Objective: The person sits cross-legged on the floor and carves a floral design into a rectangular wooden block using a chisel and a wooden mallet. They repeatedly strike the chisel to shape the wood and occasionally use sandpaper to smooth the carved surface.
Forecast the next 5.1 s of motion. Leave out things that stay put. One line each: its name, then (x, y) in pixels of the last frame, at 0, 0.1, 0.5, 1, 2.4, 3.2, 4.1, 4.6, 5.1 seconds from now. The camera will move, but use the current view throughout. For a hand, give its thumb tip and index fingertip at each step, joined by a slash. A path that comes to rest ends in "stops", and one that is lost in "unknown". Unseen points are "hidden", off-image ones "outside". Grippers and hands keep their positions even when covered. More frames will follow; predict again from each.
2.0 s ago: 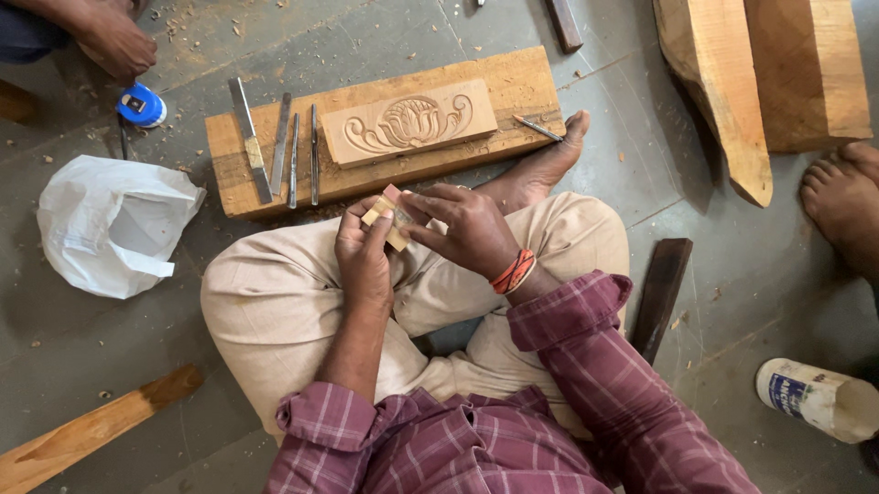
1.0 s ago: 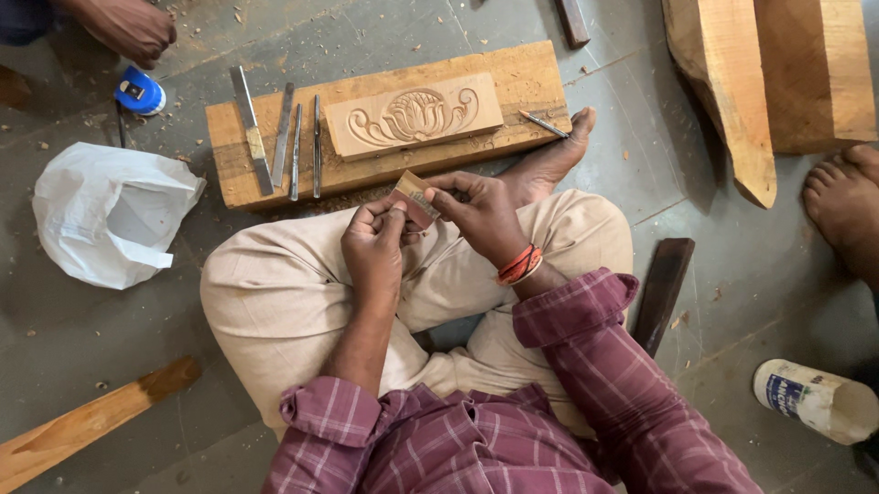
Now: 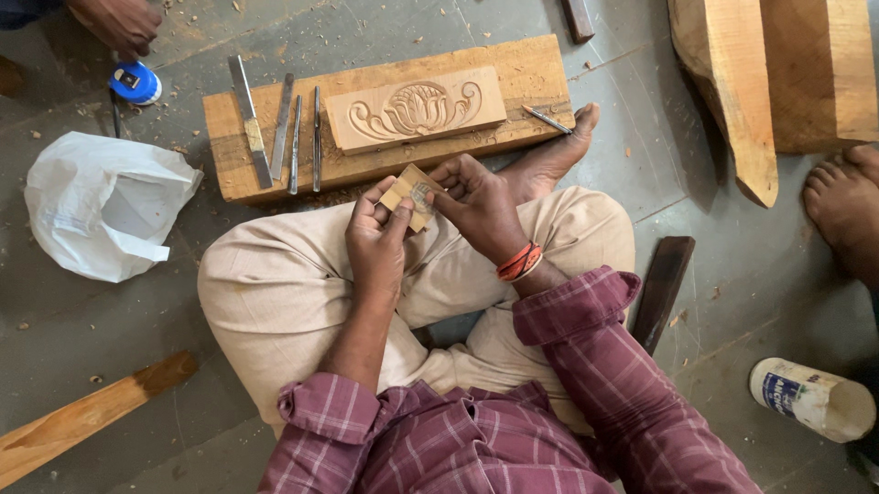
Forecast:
small folded piece of sandpaper: (412, 196) (411, 196) (409, 200) (410, 199) (415, 204) (442, 152) (411, 117) (408, 89) (418, 113)
left hand: (407, 201)/(394, 177) (406, 199)/(395, 178) (404, 201)/(395, 182) (405, 200)/(398, 184) (409, 205)/(409, 199) (388, 141)/(363, 100) (394, 142)/(356, 96) (399, 141)/(362, 94) (398, 135)/(361, 88)
right hand: (428, 194)/(433, 181) (428, 193)/(433, 183) (425, 198)/(426, 188) (430, 195)/(430, 179) (427, 210)/(423, 204) (439, 152)/(442, 161) (404, 106)/(429, 117) (416, 109)/(435, 115) (416, 107)/(437, 114)

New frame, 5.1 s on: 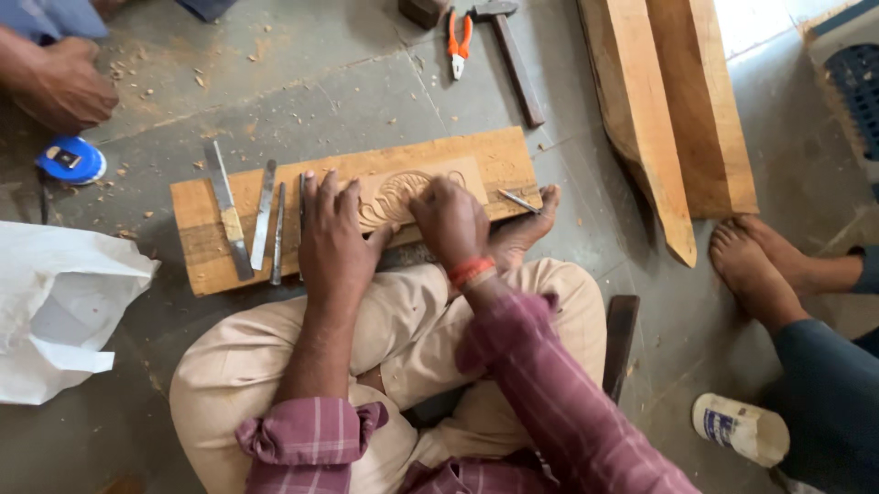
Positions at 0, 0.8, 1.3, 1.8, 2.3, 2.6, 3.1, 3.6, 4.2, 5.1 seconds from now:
small folded piece of sandpaper: (407, 196) (421, 196) hidden hidden hidden hidden hidden (432, 255) (393, 252) (417, 278)
left hand: (390, 222)/(353, 174) (394, 227)/(357, 179) (393, 225)/(356, 178) (393, 222)/(354, 175) (389, 223)/(352, 176) (389, 217)/(353, 168) (388, 224)/(353, 177) (401, 224)/(375, 190) (391, 261)/(385, 257) (405, 292)/(401, 285)
right hand: (405, 191)/(425, 198) (415, 185)/(434, 195) (415, 179)/(432, 188) (415, 193)/(430, 199) (404, 194)/(422, 200) (405, 184)/(419, 192) (400, 180)/(419, 186) (443, 239)/(435, 248) (410, 269)/(405, 259) (441, 276)/(428, 258)

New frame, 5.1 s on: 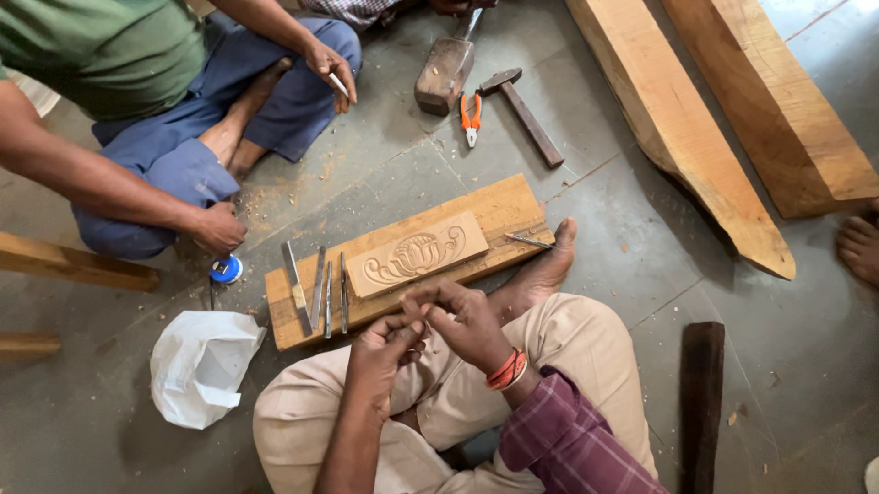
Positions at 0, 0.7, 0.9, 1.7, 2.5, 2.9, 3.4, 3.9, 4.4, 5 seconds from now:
small folded piece of sandpaper: (416, 313) (410, 261) (415, 255) hidden hidden hidden hidden hidden hidden hidden
left hand: (415, 325)/(418, 321) (418, 261)/(407, 266) (421, 259)/(412, 263) (422, 253)/(413, 259) (421, 252)/(412, 256) (420, 252)/(413, 253) (419, 241)/(411, 245) (422, 246)/(415, 249) (426, 251)/(418, 251) (427, 244)/(420, 247)
right hand: (424, 308)/(412, 295) (489, 247)/(482, 242) (482, 248)/(474, 243) (478, 252)/(469, 248) (477, 254)/(468, 251) (476, 256)/(468, 252) (475, 256)/(468, 252) (477, 255)/(469, 252) (478, 256)/(478, 245) (468, 258)/(476, 229)

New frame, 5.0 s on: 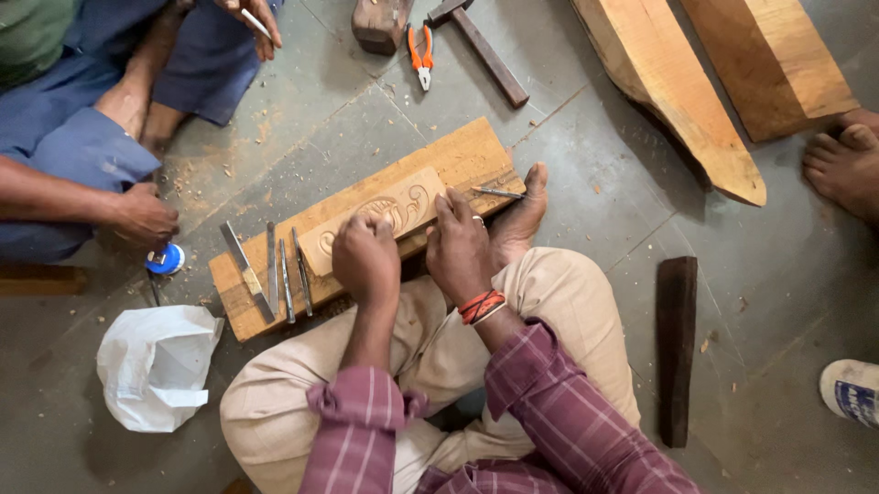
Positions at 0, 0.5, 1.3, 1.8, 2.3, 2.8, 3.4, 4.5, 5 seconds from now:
left hand: (386, 218)/(379, 222) (397, 224)/(391, 231) (399, 220)/(391, 223) (396, 214)/(390, 218) (402, 219)/(396, 225) (397, 221)/(389, 223) (396, 218)/(386, 223) (352, 352)/(357, 344) (404, 347)/(404, 341)
right hand: (434, 229)/(440, 194) (435, 231)/(440, 196) (436, 236)/(441, 201) (436, 236)/(440, 200) (439, 236)/(438, 202) (436, 235)/(438, 201) (436, 239)/(437, 203) (409, 268)/(407, 251) (418, 359)/(414, 342)

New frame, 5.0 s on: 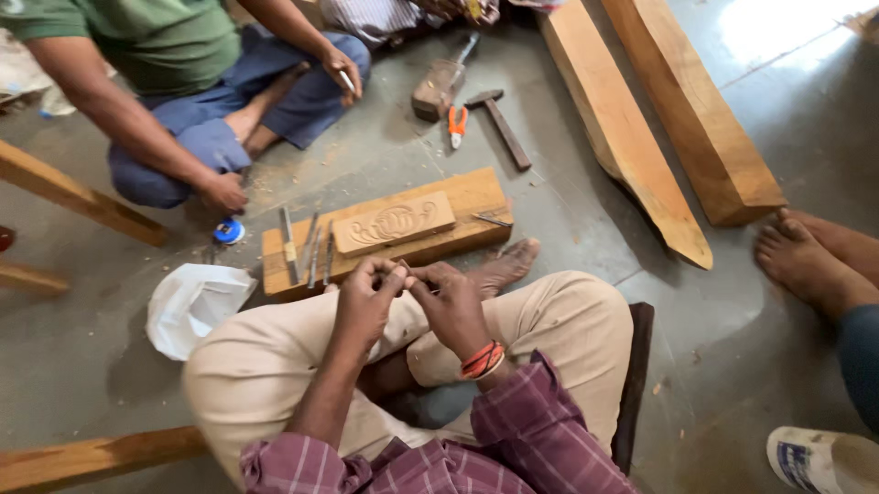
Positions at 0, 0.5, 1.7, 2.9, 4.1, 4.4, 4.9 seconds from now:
small folded piece of sandpaper: (404, 272) hidden hidden hidden hidden hidden (346, 207)
flat steel chisel: (309, 247) (309, 247) (309, 247) hidden (362, 211) (360, 208) (390, 193)
dark wooden mallet bar: (633, 384) (633, 384) hidden hidden hidden hidden (685, 311)
left hand: (404, 267)/(403, 270) (469, 306)/(468, 284) (325, 244)/(323, 249) (350, 214)/(345, 212) (370, 214)/(366, 213) (373, 210)/(361, 206) (406, 204)/(400, 199)
right hand: (411, 282)/(410, 272) (466, 252)/(464, 243) (425, 263)/(424, 262) (417, 255)/(414, 255) (664, 237)/(665, 236) (651, 280)/(656, 280) (636, 285)/(649, 285)

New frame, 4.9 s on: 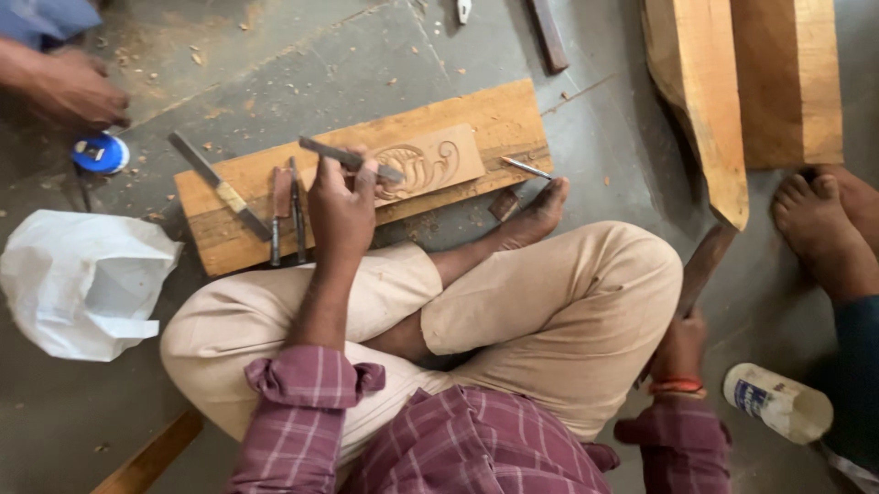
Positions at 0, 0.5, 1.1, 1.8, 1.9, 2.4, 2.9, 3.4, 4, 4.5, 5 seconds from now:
flat steel chisel: (352, 159) (389, 134) (419, 120) (425, 122) (424, 121) (431, 130) (438, 132) (438, 127) (437, 121) (442, 123) (444, 128)
dark wooden mallet bar: (694, 288) (670, 137) (510, 85) (524, 84) (527, 64) (536, 95) (535, 84) (532, 91) (556, 88) (526, 94) (554, 97)
left hand: (371, 162)/(358, 149) (403, 147)/(391, 129) (421, 144)/(413, 128) (427, 141)/(419, 130) (426, 143)/(421, 131) (430, 143)/(426, 130) (430, 154)/(431, 139) (426, 158)/(428, 140) (431, 152)/(421, 132) (433, 157)/(428, 136) (427, 151)/(433, 137)
right hand: (660, 270)/(671, 267) (622, 200)/(662, 157) (507, 110)/(484, 28) (522, 114)/(503, 33) (522, 108)/(517, 20) (528, 125)/(518, 47) (535, 127)/(533, 46) (527, 133)/(540, 55) (531, 118)/(556, 40) (530, 135)/(542, 61) (532, 127)/(555, 50)

